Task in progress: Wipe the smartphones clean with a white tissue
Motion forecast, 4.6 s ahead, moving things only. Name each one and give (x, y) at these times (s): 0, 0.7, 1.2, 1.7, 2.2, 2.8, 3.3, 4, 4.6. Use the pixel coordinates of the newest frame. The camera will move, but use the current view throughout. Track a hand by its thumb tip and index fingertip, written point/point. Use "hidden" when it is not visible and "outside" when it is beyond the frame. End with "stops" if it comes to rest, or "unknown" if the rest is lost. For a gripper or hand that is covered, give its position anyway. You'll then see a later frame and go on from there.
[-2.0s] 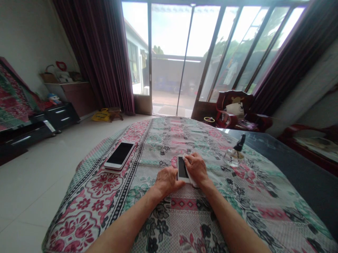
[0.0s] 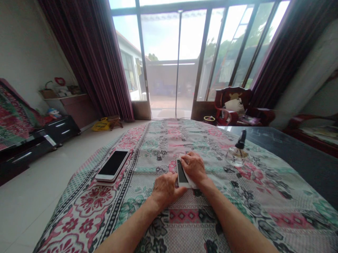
small white smartphone: (182, 173) (183, 173) (184, 172) (187, 175) (184, 182) (185, 179) (184, 177) (188, 175) (187, 175)
white tissue: (191, 182) (190, 181) (195, 178) (205, 185) (196, 192) (199, 191) (202, 197) (207, 191) (209, 204)
left hand: (184, 187)/(179, 183) (184, 187)/(179, 183) (183, 187)/(179, 184) (187, 192)/(182, 182) (189, 190)/(182, 181) (190, 190)/(182, 181) (190, 190)/(182, 181) (190, 192)/(184, 181) (184, 191)/(184, 185)
right hand: (182, 158)/(180, 159) (183, 158)/(183, 159) (189, 158)/(186, 158) (191, 160)/(189, 160) (180, 168)/(182, 173) (183, 166)/(184, 171) (185, 169)/(185, 173) (194, 164)/(193, 167) (191, 174)/(190, 176)

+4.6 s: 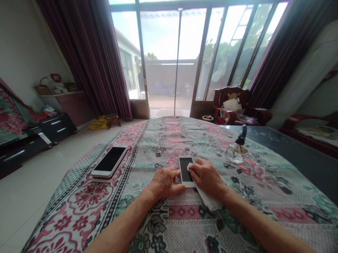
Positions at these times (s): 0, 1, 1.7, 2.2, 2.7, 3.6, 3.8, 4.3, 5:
small white smartphone: (186, 171) (182, 173) (183, 163) (185, 172) (186, 171) (182, 160) (181, 158) (183, 161) (183, 161)
white tissue: (209, 200) (199, 197) (200, 201) (208, 205) (211, 201) (197, 190) (196, 188) (208, 188) (208, 189)
left hand: (183, 187)/(183, 181) (177, 157)/(181, 156) (178, 159)/(181, 157) (178, 158)/(180, 155) (178, 159)/(181, 155) (176, 151)/(178, 148) stops
right hand: (191, 169)/(190, 172) (181, 168)/(182, 173) (180, 171)/(182, 177) (187, 173)/(188, 179) (196, 185)/(190, 176) (188, 172)/(183, 169) (181, 166)/(181, 170) (192, 164)/(190, 169) (188, 167)/(190, 174)

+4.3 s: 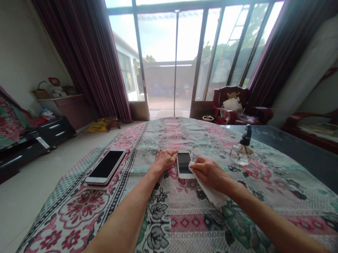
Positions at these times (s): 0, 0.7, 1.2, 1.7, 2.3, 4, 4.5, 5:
white tissue: (213, 194) (214, 195) (216, 193) (214, 194) (209, 192) (202, 173) (181, 178) (202, 175)
right hand: (194, 168)/(192, 174) (191, 172)/(193, 179) (195, 172)/(200, 180) (190, 173)/(193, 181) (186, 168)/(188, 175) (184, 157)/(180, 161) (187, 179)/(184, 185) (182, 158)/(179, 162)

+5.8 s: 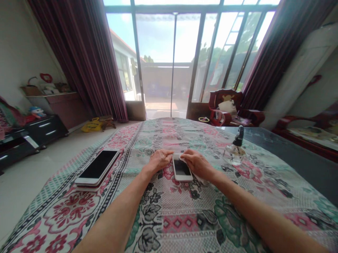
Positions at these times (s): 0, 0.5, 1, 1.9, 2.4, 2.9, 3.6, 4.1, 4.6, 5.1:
small white smartphone: (182, 167) (182, 167) (181, 167) (180, 170) (182, 169) (182, 169) (180, 169) (180, 170) (178, 169) (175, 170)
white tissue: (199, 178) (203, 178) (205, 184) (196, 180) (201, 184) (202, 184) (198, 189) (199, 192) (197, 195) (193, 194)
right hand: (184, 158)/(179, 160) (187, 160)/(182, 163) (191, 164)/(183, 165) (186, 160)/(181, 158) (183, 161)/(180, 164) (183, 162)/(177, 163) (185, 166)/(179, 167) (188, 168)/(184, 171) (184, 171)/(183, 176) (180, 170)/(174, 172)

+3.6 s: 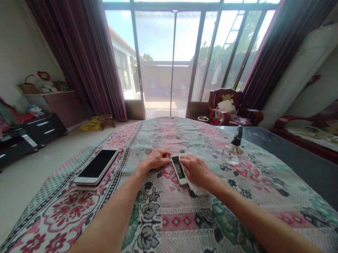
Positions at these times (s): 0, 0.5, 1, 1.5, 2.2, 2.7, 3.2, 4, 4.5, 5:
small white smartphone: (179, 169) (179, 169) (177, 168) (174, 169) (177, 169) (175, 168) (178, 160) (180, 162) (179, 168) (181, 170)
white tissue: (196, 188) (198, 191) (196, 194) (192, 193) (193, 186) (191, 192) (193, 199) (196, 209) (203, 211) (206, 215)
right hand: (184, 165)/(178, 167) (187, 167)/(183, 170) (183, 170)/(182, 176) (179, 169)/(173, 171) (181, 164)/(176, 164) (180, 169)/(174, 170) (179, 174)/(174, 176) (182, 181)/(172, 179) (187, 182)/(178, 180) (190, 183)/(182, 183)

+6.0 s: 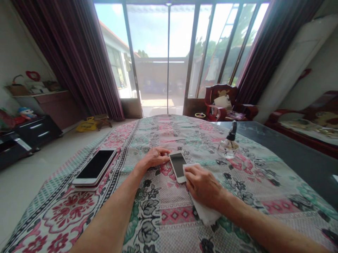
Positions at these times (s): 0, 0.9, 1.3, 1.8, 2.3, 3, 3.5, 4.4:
small white smartphone: (178, 166) (177, 161) (177, 166) (176, 160) (175, 167) (175, 166) (176, 168) (175, 169)
white tissue: (205, 210) (182, 168) (201, 201) (181, 162) (199, 196) (196, 195) (195, 189) (192, 188)
right hand: (188, 180)/(185, 181) (178, 188)/(174, 191) (184, 174)/(178, 174) (177, 181)/(170, 181) (184, 172)/(176, 166) (180, 172)/(174, 173) (181, 166)/(175, 164) (179, 168)/(173, 166)

